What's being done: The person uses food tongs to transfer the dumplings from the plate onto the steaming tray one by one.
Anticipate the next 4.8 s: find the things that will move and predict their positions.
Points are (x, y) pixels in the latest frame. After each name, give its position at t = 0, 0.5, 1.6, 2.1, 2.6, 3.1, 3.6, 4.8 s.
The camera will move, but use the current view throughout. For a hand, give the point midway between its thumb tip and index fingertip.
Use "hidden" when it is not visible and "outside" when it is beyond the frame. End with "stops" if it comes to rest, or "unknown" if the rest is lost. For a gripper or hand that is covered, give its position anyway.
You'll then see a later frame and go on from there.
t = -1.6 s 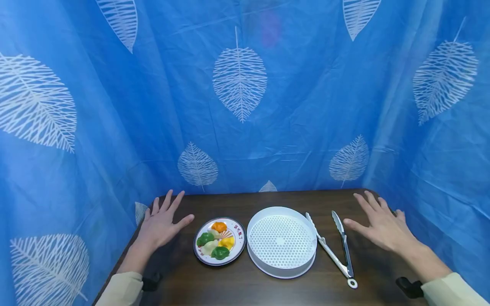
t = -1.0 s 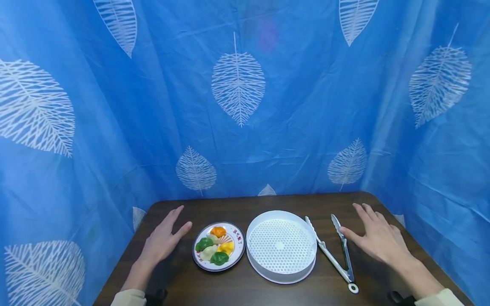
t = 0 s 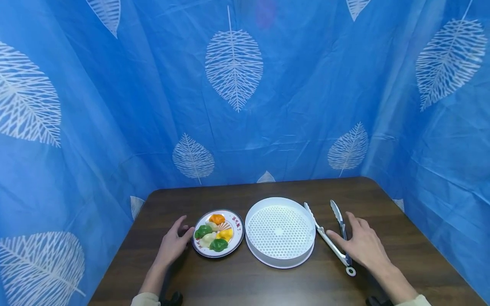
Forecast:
white and steel food tongs: (332, 233) (332, 233) (331, 231) (332, 231) (333, 226) (331, 222) (306, 224) (249, 246)
left hand: (190, 222) (193, 234) stops
right hand: (342, 224) (336, 227) (336, 235) (336, 237) (338, 232) (335, 226) (312, 228) (257, 254)

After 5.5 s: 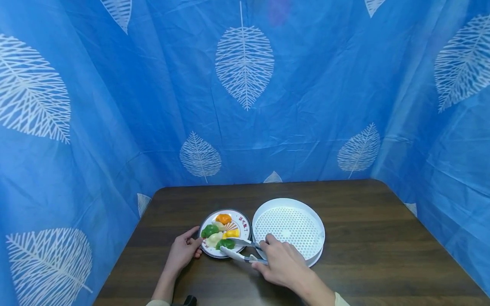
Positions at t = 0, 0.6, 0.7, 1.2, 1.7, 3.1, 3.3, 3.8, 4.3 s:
white and steel food tongs: (253, 252) (255, 253) (257, 250) (272, 242) (289, 241) (292, 244) (287, 243) (269, 242) (258, 242)
green dumpling: (226, 244) (227, 243) (229, 240) (242, 225) (261, 225) (265, 234) stops
right hand: (258, 260) (261, 258) (263, 257) (279, 246) (296, 246) (296, 250) (292, 248) (275, 248) (265, 248)

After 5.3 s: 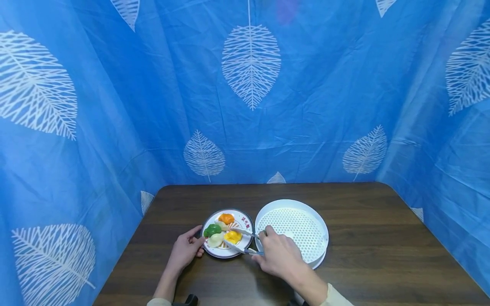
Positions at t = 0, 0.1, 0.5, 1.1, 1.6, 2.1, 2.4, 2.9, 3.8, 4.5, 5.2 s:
white and steel food tongs: (252, 244) (251, 244) (254, 244) (263, 240) (285, 236) (292, 235) (293, 234) (293, 235) (274, 238) (248, 249) (241, 249)
yellow dumpling: (234, 236) (233, 236) (235, 236) (241, 229) (260, 220) (271, 221) (274, 221) (268, 226) stops
right hand: (259, 251) (259, 251) (260, 252) (270, 248) (290, 243) (299, 241) (300, 240) (300, 240) (280, 244) (252, 257) (246, 256)

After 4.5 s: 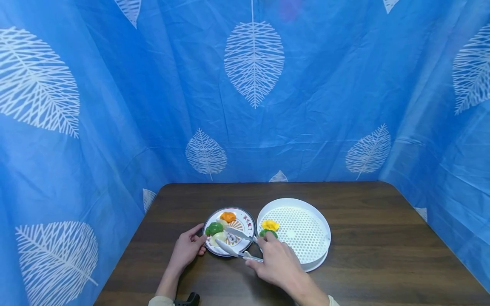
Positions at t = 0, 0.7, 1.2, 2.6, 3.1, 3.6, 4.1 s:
white and steel food tongs: (250, 248) (243, 248) (247, 249) (282, 243) (298, 246) (313, 248) (312, 248)
white dumpling: (219, 237) (219, 237) (223, 237) (256, 226) (271, 225) (286, 230) (284, 233)
right hand: (253, 256) (248, 255) (251, 256) (289, 250) (306, 252) (320, 256) (319, 256)

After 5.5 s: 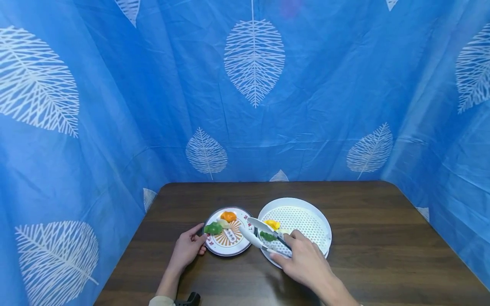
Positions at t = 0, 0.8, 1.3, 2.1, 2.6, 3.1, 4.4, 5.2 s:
white and steel food tongs: (272, 243) (252, 238) (246, 237) (253, 235) (261, 239) (280, 240) (326, 238) (323, 239)
white dumpling: (223, 224) (223, 224) (223, 224) (223, 222) (229, 225) (242, 225) (289, 224) (290, 227)
right hand: (278, 248) (257, 244) (252, 242) (257, 242) (268, 246) (285, 245) (333, 242) (329, 242)

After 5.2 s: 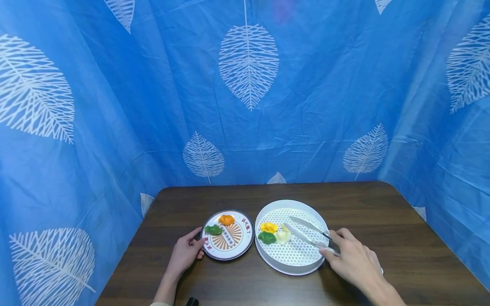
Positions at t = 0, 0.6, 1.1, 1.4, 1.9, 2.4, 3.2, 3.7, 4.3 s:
white and steel food tongs: (321, 241) (286, 239) (262, 236) (255, 233) (249, 230) (245, 230) (251, 234) (267, 237) (299, 244)
orange dumpling: (227, 219) (227, 219) (227, 219) (227, 219) (227, 219) (226, 219) (227, 222) (238, 221) (265, 224)
right hand: (326, 243) (292, 242) (269, 241) (261, 238) (256, 235) (252, 236) (258, 240) (273, 244) (303, 249)

